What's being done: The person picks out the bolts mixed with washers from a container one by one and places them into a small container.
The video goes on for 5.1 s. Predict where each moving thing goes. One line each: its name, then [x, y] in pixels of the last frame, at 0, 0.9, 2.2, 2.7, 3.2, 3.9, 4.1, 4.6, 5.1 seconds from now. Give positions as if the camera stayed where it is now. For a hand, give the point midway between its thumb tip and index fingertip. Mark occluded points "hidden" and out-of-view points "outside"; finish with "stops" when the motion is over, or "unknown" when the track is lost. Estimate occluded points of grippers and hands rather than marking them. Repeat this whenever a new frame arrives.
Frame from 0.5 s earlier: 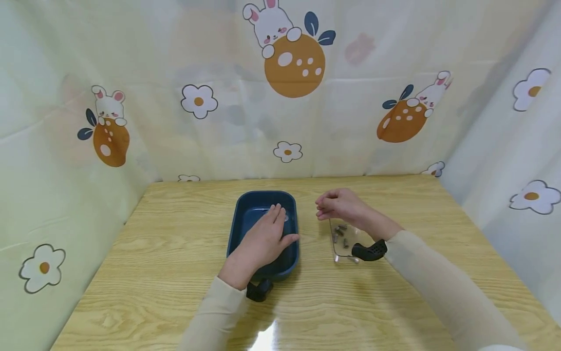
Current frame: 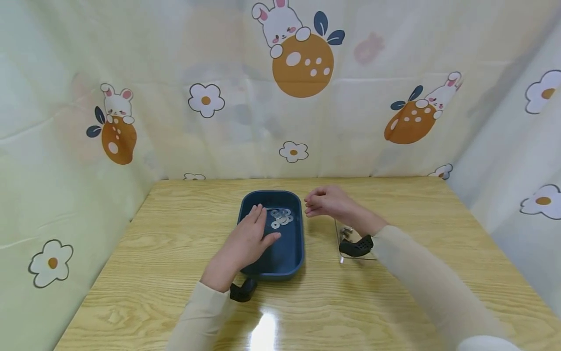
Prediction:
thin silver bolt: hidden hidden [265, 208] [256, 215] [249, 223] [246, 228] [246, 228] [252, 225] [261, 219]
left hand: [283, 219] [261, 233] [259, 246] [260, 246] unknown
right hand: [314, 200] [286, 198] [273, 201] [267, 207] [260, 214] [256, 219] [256, 219] [261, 215] [270, 210]

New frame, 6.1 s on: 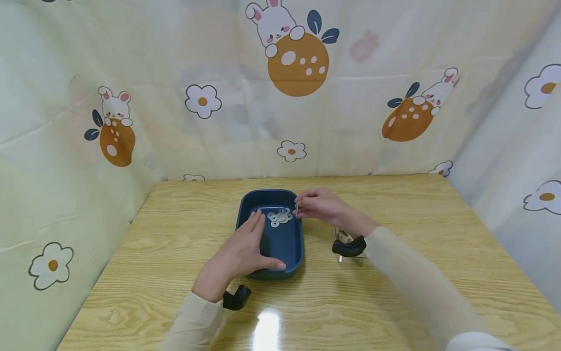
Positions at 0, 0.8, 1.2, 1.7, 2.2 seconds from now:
thin silver bolt: [297, 210] [335, 217] [346, 226] [346, 236] [342, 242]
left hand: [284, 236] [319, 236] [339, 240] [346, 237] [348, 238]
right hand: [306, 202] [341, 208] [353, 217] [352, 227] [347, 232]

